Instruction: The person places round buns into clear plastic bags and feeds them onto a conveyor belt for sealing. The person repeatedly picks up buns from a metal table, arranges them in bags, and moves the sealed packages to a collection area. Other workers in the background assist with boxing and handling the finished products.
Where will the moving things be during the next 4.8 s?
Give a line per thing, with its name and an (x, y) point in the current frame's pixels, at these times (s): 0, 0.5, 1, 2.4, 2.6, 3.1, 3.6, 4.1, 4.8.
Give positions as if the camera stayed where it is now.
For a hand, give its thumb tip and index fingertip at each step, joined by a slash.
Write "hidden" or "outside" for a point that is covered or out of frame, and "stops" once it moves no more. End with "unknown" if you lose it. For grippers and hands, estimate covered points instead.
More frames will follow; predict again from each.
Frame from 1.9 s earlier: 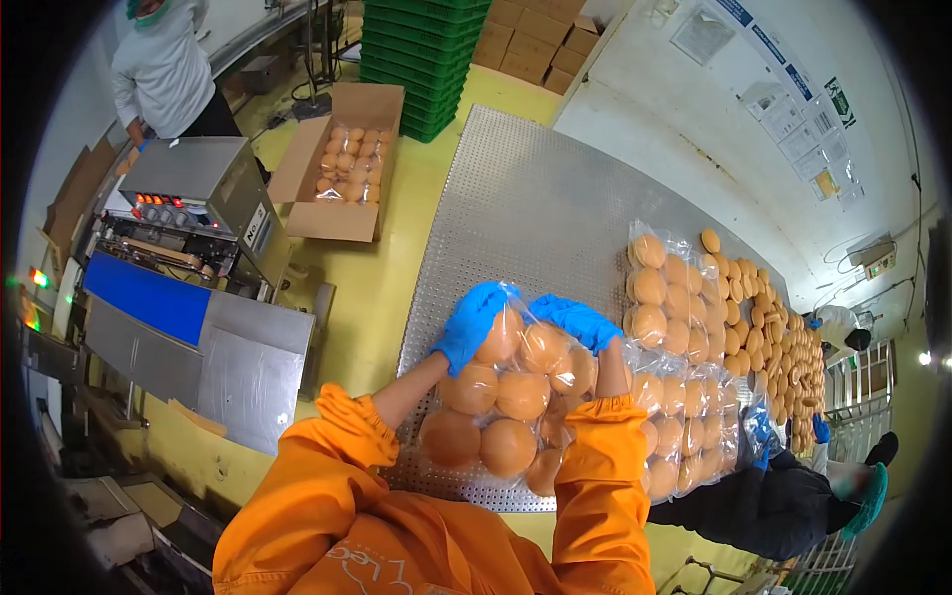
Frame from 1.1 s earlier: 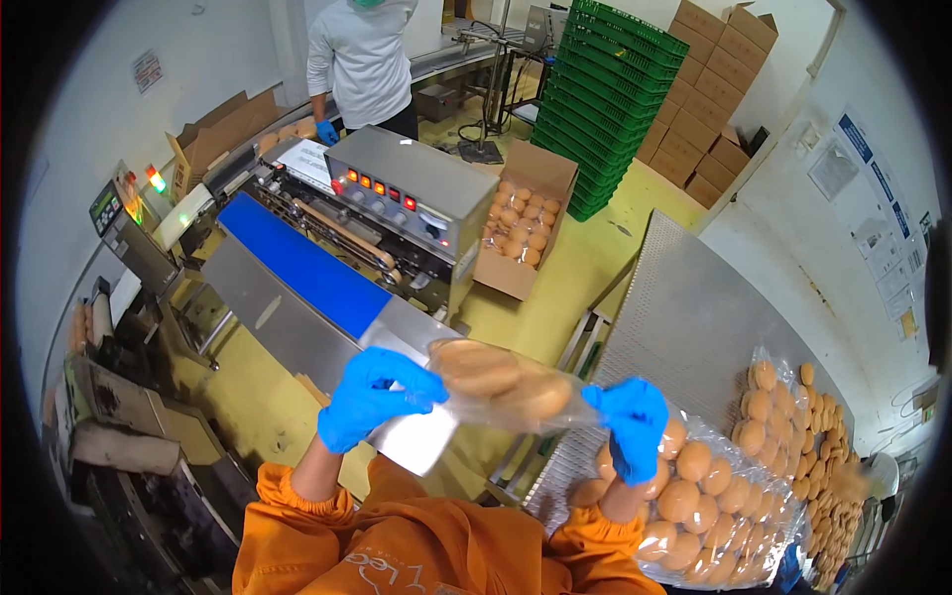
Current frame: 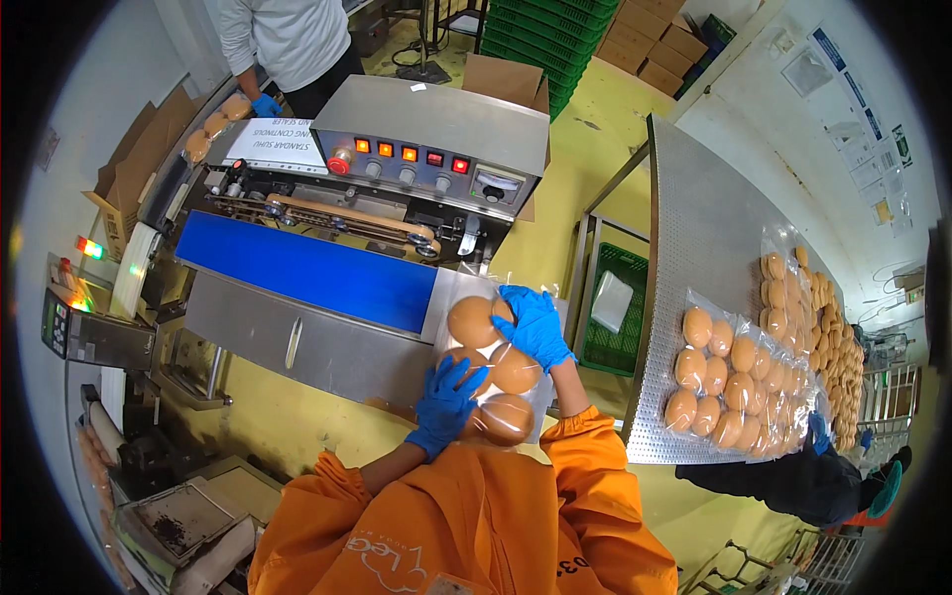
clear plastic bag of six buns: (488, 372) (488, 372) (479, 371) (484, 358) (485, 352) (496, 348) (448, 333) (389, 319) (288, 300)
left hand: (478, 401)/(485, 375) (475, 404)/(475, 396) (459, 286)/(463, 286) (449, 275)/(453, 272) (447, 263)/(453, 263) (453, 273)/(460, 274) (405, 262)/(411, 261) (358, 256)/(363, 256) (286, 308)/(292, 302)
right hand: (496, 321)/(504, 290) (506, 333)/(508, 303) (551, 306)/(545, 307) (537, 287)/(536, 292) (533, 279)/(532, 279) (560, 286)/(554, 293) (518, 265)/(512, 277) (490, 268)/(483, 275) (339, 337)/(345, 332)

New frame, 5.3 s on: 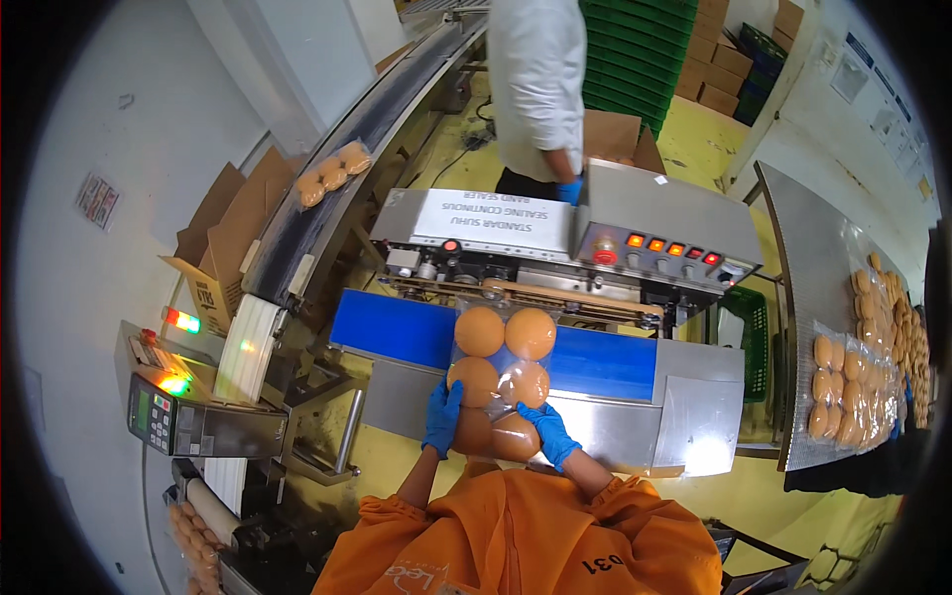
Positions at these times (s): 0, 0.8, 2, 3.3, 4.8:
clear plastic bag of six buns: (498, 381) (459, 371) (220, 494) (285, 257) (285, 257)
clear plastic bag of six buns: (827, 387) (827, 387) (827, 387) (819, 388) (679, 411)
left hand: (459, 383)/(459, 377) (397, 378)/(401, 373) (212, 499)/(217, 493) (759, 386)/(756, 381) (653, 327)/(656, 327)
right hand: (522, 405)/(520, 402) (462, 393)/(462, 392) (402, 432)/(396, 434) (802, 385)/(824, 375) (709, 330)/(706, 336)

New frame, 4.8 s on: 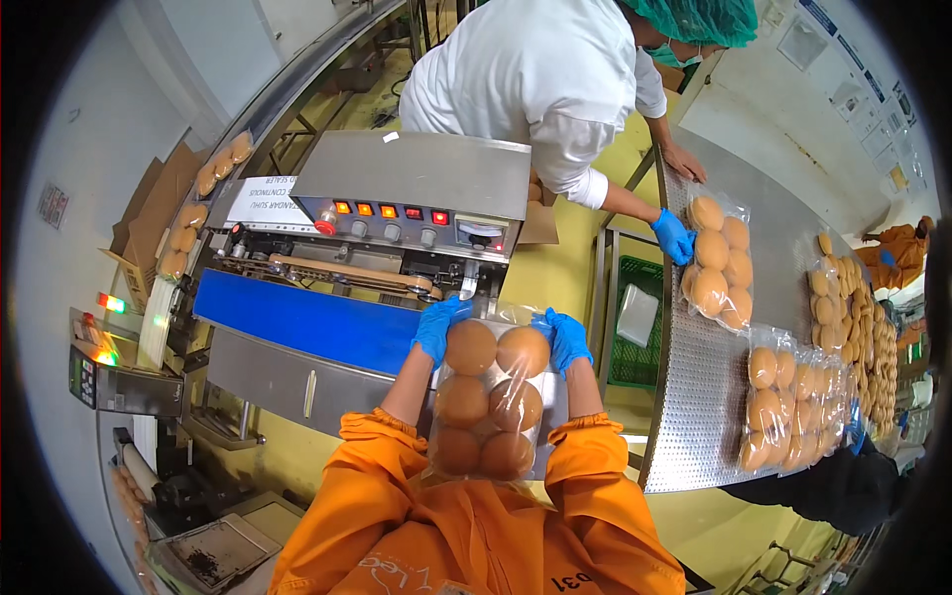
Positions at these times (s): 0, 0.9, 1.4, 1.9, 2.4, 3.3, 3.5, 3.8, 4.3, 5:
clear plastic bag of six buns: (489, 400) (497, 398) (454, 381) (387, 368) (301, 357) (224, 331) (203, 327) (191, 325) (176, 335) (151, 468)
left hand: (459, 301)/(466, 302) (457, 310)/(460, 317) (413, 304)/(419, 306) (373, 299)/(377, 299) (326, 356)/(332, 347) (263, 346)/(271, 346) (253, 341)/(262, 344) (242, 340)/(251, 343) (223, 353)/(232, 351) (156, 476)/(162, 469)
right hand: (548, 309)/(544, 315) (567, 319)/(565, 327) (527, 303)/(524, 311) (489, 297)/(486, 308) (382, 380)/(392, 370) (312, 363)/(322, 357) (297, 358)/(308, 352) (280, 351)/(291, 346) (258, 355)/(269, 351) (232, 380)/(234, 381)

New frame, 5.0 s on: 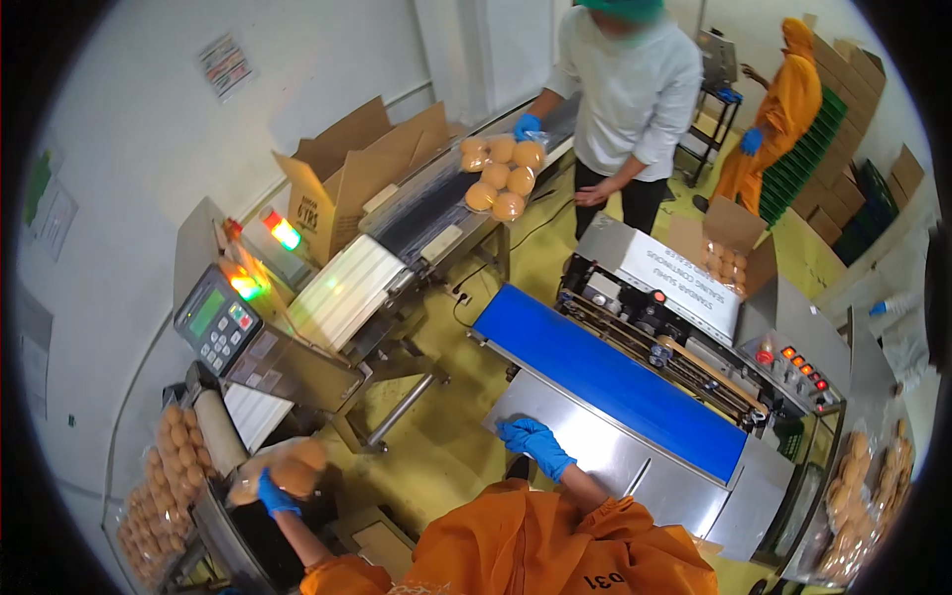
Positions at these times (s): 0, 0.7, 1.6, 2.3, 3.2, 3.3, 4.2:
clear plastic bag of six buns: (280, 473) hidden (491, 234) stops
clear plastic bun bag: (849, 476) (849, 476) (842, 475) (806, 533) (748, 507) (723, 509) (734, 500)
left hand: (262, 467)/(273, 458) (596, 471)/(604, 471) (768, 519)/(765, 520) (812, 490)/(808, 492) (767, 439)/(768, 443) (738, 434)/(742, 439) (741, 428)/(744, 429)
right hand: (508, 431)/(505, 430) (645, 449)/(638, 447) (817, 508)/(815, 509) (771, 580)/(767, 580) (724, 586)/(718, 588) (730, 571)/(723, 573) (785, 447)/(779, 450)

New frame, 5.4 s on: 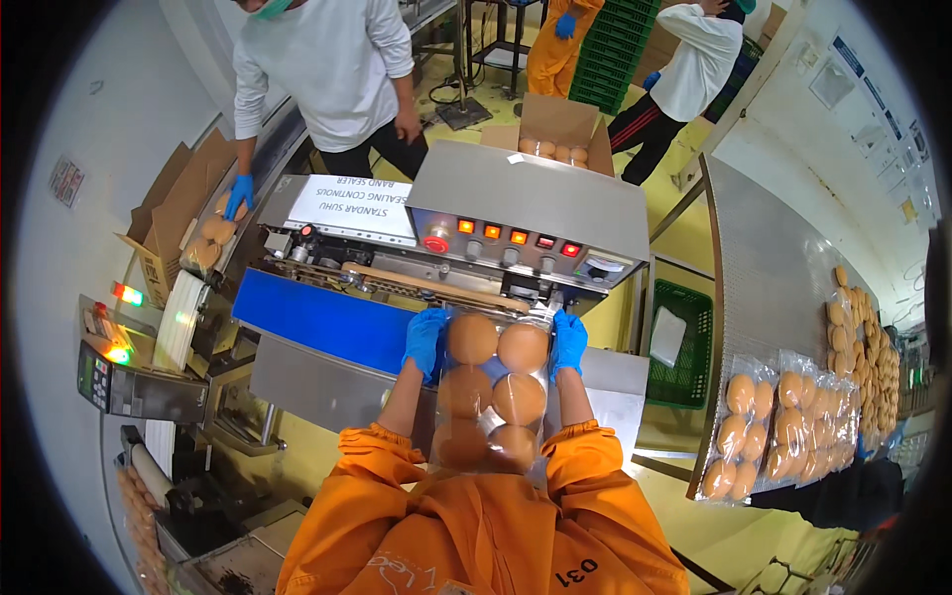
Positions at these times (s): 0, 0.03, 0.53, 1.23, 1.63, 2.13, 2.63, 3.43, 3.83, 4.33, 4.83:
clear plastic bun bag: (492, 394) (488, 392) (431, 380) (368, 358) (340, 351) (328, 354) (418, 390) (390, 399) (393, 398) (391, 404) (397, 414)
left hand: (442, 318)/(447, 315) (439, 319)/(444, 316) (399, 383)/(396, 368) (339, 370)/(341, 359) (316, 366)/(319, 355) (317, 383)/(318, 370) (324, 387)/(324, 379) (319, 362)/(324, 360) (321, 366)/(327, 364) (335, 385)/(341, 385) (355, 396)/(357, 396)
right hand: (561, 312)/(558, 324) (561, 314)/(556, 326) (457, 395)/(469, 385) (386, 383)/(395, 372) (357, 372)/(367, 364) (353, 363)/(363, 354) (457, 366)/(463, 347) (408, 387)/(417, 347) (408, 388)/(417, 349) (396, 388)/(408, 356) (357, 396)/(372, 402)

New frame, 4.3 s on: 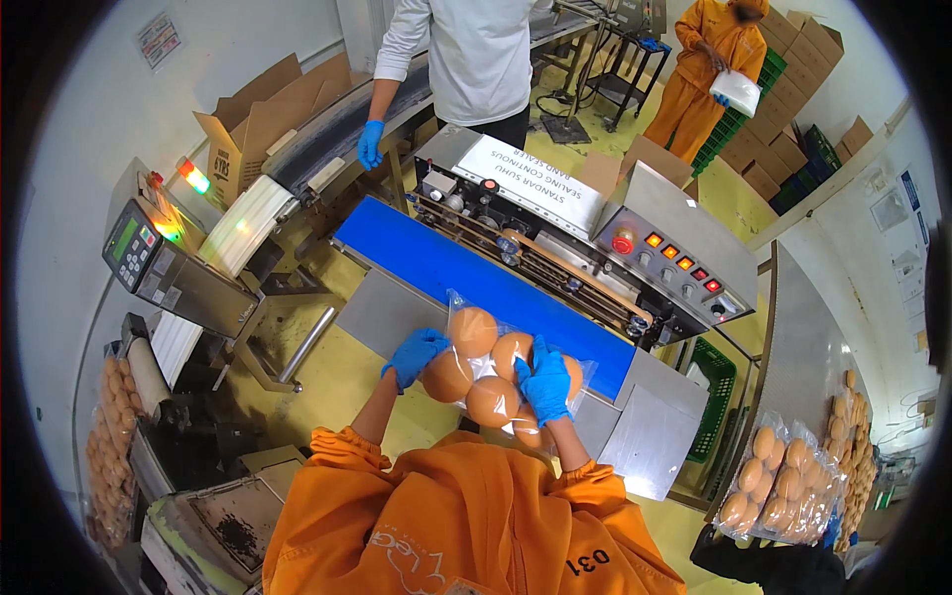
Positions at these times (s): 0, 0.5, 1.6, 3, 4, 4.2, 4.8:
clear plastic bun bag: (503, 376) (523, 386) (519, 380) (777, 529) (859, 461) (868, 477) (757, 568)
left hand: (445, 343)/(448, 345) (483, 359)/(481, 360) (469, 343)/(474, 352) (847, 466)/(846, 466) (728, 443)/(725, 442) (723, 445)/(721, 447) (726, 451)/(724, 452)
right hand: (516, 362)/(537, 335) (487, 360)/(497, 370) (555, 410)/(561, 427) (768, 503)/(765, 488) (881, 465)/(880, 464) (888, 475)/(891, 470) (732, 587)/(730, 581)

